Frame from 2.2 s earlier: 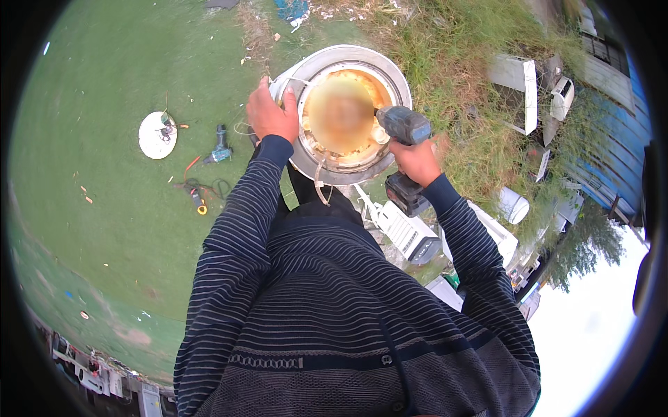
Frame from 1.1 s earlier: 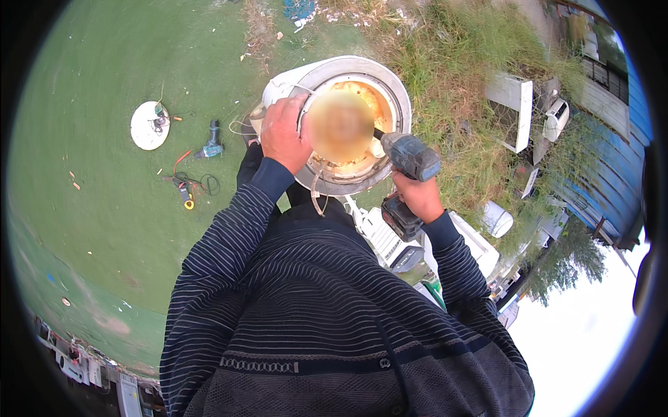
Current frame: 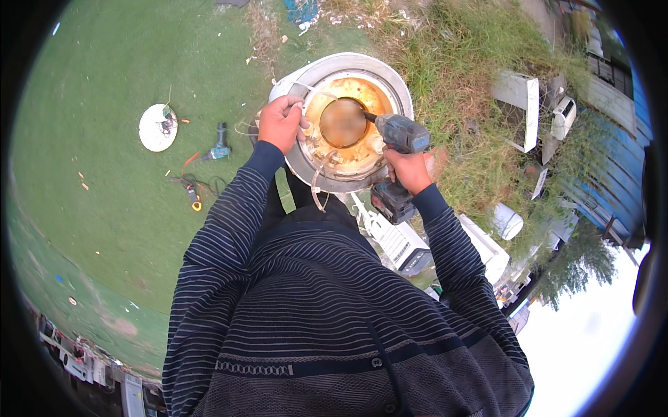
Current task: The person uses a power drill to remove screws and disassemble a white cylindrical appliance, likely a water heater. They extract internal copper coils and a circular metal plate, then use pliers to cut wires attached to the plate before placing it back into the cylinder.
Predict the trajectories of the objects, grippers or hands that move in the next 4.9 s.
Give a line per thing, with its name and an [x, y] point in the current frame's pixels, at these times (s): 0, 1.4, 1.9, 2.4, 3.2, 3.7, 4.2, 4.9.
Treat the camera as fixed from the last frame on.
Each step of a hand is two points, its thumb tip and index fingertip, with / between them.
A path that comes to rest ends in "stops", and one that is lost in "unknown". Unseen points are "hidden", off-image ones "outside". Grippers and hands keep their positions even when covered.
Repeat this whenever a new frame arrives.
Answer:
blue-grey cordless impact drill: [403, 137] [405, 150] [409, 151] [400, 137] [373, 116] [376, 115] [398, 151] [379, 160]
left hand: [300, 105]/[305, 104] [302, 102]/[306, 101] [302, 102]/[306, 102] [303, 101]/[308, 101] [303, 105]/[306, 105] [307, 113]/[290, 97] [299, 117]/[272, 99] [302, 115]/[275, 98]
right hand: [385, 150]/[386, 148] [385, 164]/[388, 161] [389, 163]/[384, 163] [376, 148]/[375, 144] [346, 129]/[354, 108] [361, 132]/[363, 123] [378, 166]/[377, 159] [368, 175]/[369, 163]

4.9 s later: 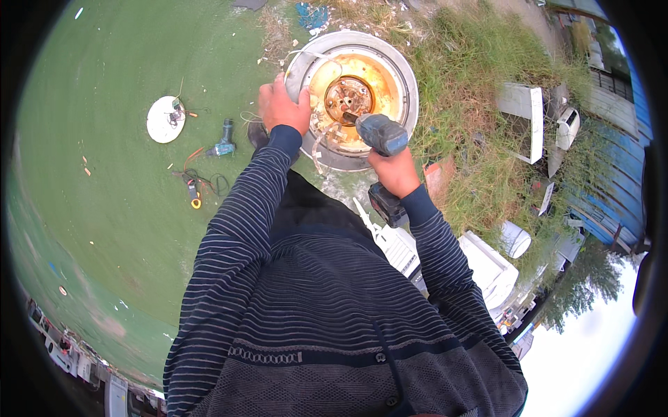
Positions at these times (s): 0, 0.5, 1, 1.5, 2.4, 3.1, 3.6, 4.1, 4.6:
blue-grey cordless impact drill: [383, 137] [386, 132] [376, 135] [383, 140] [409, 147] [405, 145] [377, 128] [371, 107] [363, 106]
right hand: [373, 151]/[373, 141] [375, 151]/[373, 144] [370, 151]/[372, 142] [375, 154]/[374, 137] [389, 160]/[386, 155] [388, 160]/[384, 159] [367, 144]/[367, 126] [364, 123]/[363, 114] [357, 125]/[358, 117]

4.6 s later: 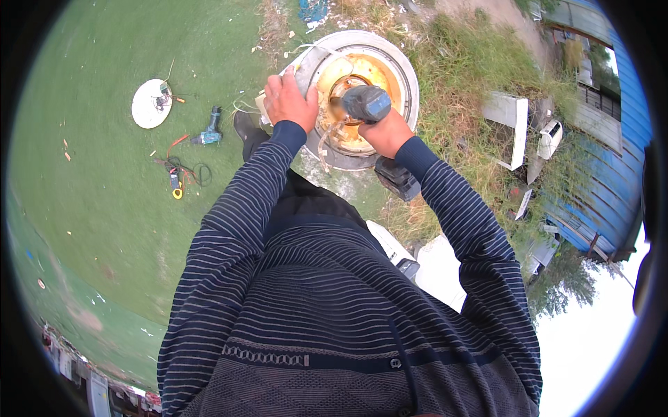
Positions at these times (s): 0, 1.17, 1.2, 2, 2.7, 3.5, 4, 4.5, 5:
blue-grey cordless impact drill: [367, 106] [391, 158] [392, 159] [390, 160] [394, 208] [399, 208] [395, 211] stops
rusty round metal plate with heating coils: [345, 98] [345, 98] [345, 98] [363, 101] [342, 95] [345, 96] [343, 94] [351, 94] [341, 86]
left hand: [313, 89]/[290, 68] [330, 92]/[334, 88] [330, 92]/[335, 87] [357, 108]/[376, 86] [345, 120]/[347, 75] [347, 120]/[351, 77] [344, 117]/[350, 75] [351, 114]/[354, 68] [340, 108]/[349, 61]
right hand: [360, 124]/[360, 117] [374, 164]/[379, 143] [375, 163]/[380, 143] [373, 167]/[373, 162] [379, 208]/[381, 202] [385, 207]/[388, 200] [382, 210]/[385, 206] stops

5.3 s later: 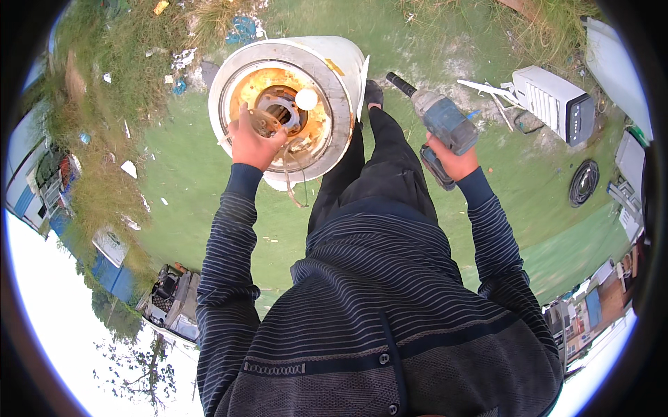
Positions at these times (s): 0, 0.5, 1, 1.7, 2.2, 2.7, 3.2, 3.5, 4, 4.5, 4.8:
blue-grey cordless impact drill: [447, 125] [428, 156] [360, 175] [298, 186] [295, 192] [298, 189] [304, 187] [326, 167] [338, 159] [352, 160] [367, 157]
rusty round metal plate with heating coils: [262, 124] [258, 119] [252, 113] [251, 100] [246, 105] [245, 112] [251, 118] [254, 125] [261, 133] [268, 139] [271, 143]
left hand: [283, 131]/[242, 105] [280, 125]/[240, 100] [271, 118]/[244, 96] [270, 104]/[246, 84] [267, 107]/[240, 85] [270, 118]/[239, 96] [272, 128]/[247, 91] [276, 135]/[240, 100] [282, 144]/[247, 112] [288, 148]/[252, 119] [291, 152]/[256, 123]
right hand: [428, 138]/[429, 121] [418, 171]/[418, 149] [370, 187]/[368, 169] [313, 195]/[311, 185] [308, 199]/[311, 187] [312, 195]/[314, 184] [315, 197]/[317, 183] [335, 183]/[337, 168] [343, 176]/[348, 158] [348, 173]/[356, 162] [353, 174]/[376, 152]

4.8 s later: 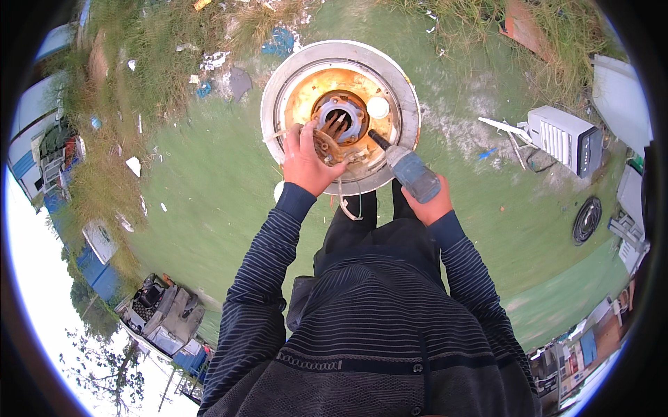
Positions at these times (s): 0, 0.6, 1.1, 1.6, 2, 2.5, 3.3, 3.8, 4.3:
blue-grey cordless impact drill: [414, 176] [418, 179] [423, 177] [425, 176] [423, 173] [409, 155] [448, 170] [470, 177] [475, 186]
rusty round metal plate with heating coils: [324, 148] [324, 150] [322, 150] [323, 151] [326, 148] [333, 139] [343, 116] [335, 117] [334, 125]
left hand: [342, 161]/[312, 123] [344, 163]/[306, 122] [345, 164]/[296, 127] [345, 165]/[298, 127] [345, 161]/[313, 121] [349, 155]/[318, 113] [360, 135]/[326, 95] [345, 130]/[319, 93] [340, 112]/[328, 101]
right hand: [400, 192]/[422, 173] [405, 193]/[423, 177] [410, 194]/[428, 173] [412, 192]/[430, 173] [410, 190]/[428, 171] [399, 171]/[412, 159] [431, 182]/[433, 169] [453, 186]/[457, 170] [458, 192]/[464, 180]

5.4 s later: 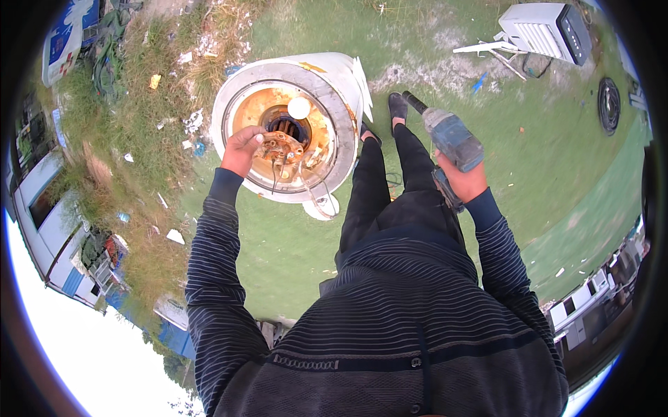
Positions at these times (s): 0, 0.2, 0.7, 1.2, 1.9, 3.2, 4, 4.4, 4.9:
blue-grey cordless impact drill: [454, 141] [451, 137] [433, 149] [422, 152] [382, 154] [365, 158] [361, 158] [355, 159] [356, 158]
rusty round metal plate with heating coils: [280, 148] [277, 149] [275, 163] [282, 166] [273, 164] [279, 162] [275, 166] [268, 172] [264, 173]
left hand: [260, 137]/[265, 133] [255, 136]/[261, 131] [249, 150]/[258, 146] [264, 156]/[270, 155] [261, 162]/[259, 162] [269, 156]/[263, 160] [264, 164]/[256, 163] [248, 174]/[246, 169] [281, 164]/[247, 167]
right hand: [436, 154]/[440, 140] [434, 152]/[437, 138] [416, 170]/[431, 148] [406, 171]/[415, 149] [379, 164]/[376, 146] [365, 164]/[365, 148] stops

